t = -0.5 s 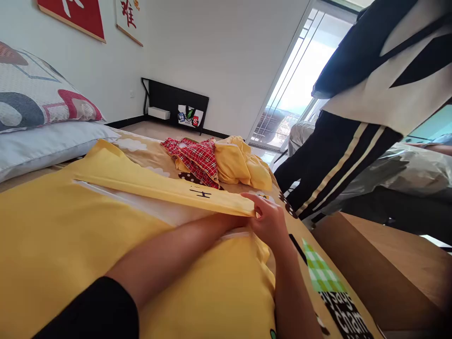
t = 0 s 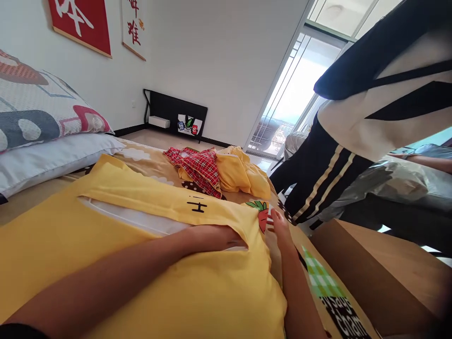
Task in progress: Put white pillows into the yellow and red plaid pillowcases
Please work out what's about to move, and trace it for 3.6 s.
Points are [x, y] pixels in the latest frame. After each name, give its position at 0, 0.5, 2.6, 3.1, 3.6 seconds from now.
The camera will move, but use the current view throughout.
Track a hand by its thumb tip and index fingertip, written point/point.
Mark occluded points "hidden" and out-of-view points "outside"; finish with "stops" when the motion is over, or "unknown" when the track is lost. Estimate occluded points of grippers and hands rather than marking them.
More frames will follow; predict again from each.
yellow pillowcase with white pillow inside: [145, 254] hidden [195, 251] [203, 251] [196, 253]
left hand: [249, 250]/[254, 241] [226, 237]/[247, 232] [291, 197]/[275, 204] [291, 200]/[268, 202] [288, 196]/[270, 198]

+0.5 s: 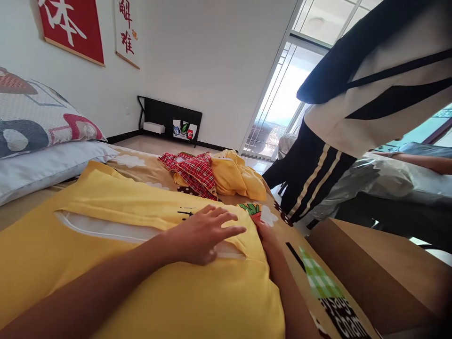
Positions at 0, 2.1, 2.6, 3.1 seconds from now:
left hand: [221, 244]/[241, 237] [282, 200]/[268, 208] [283, 203]/[261, 205] [280, 199]/[264, 202]

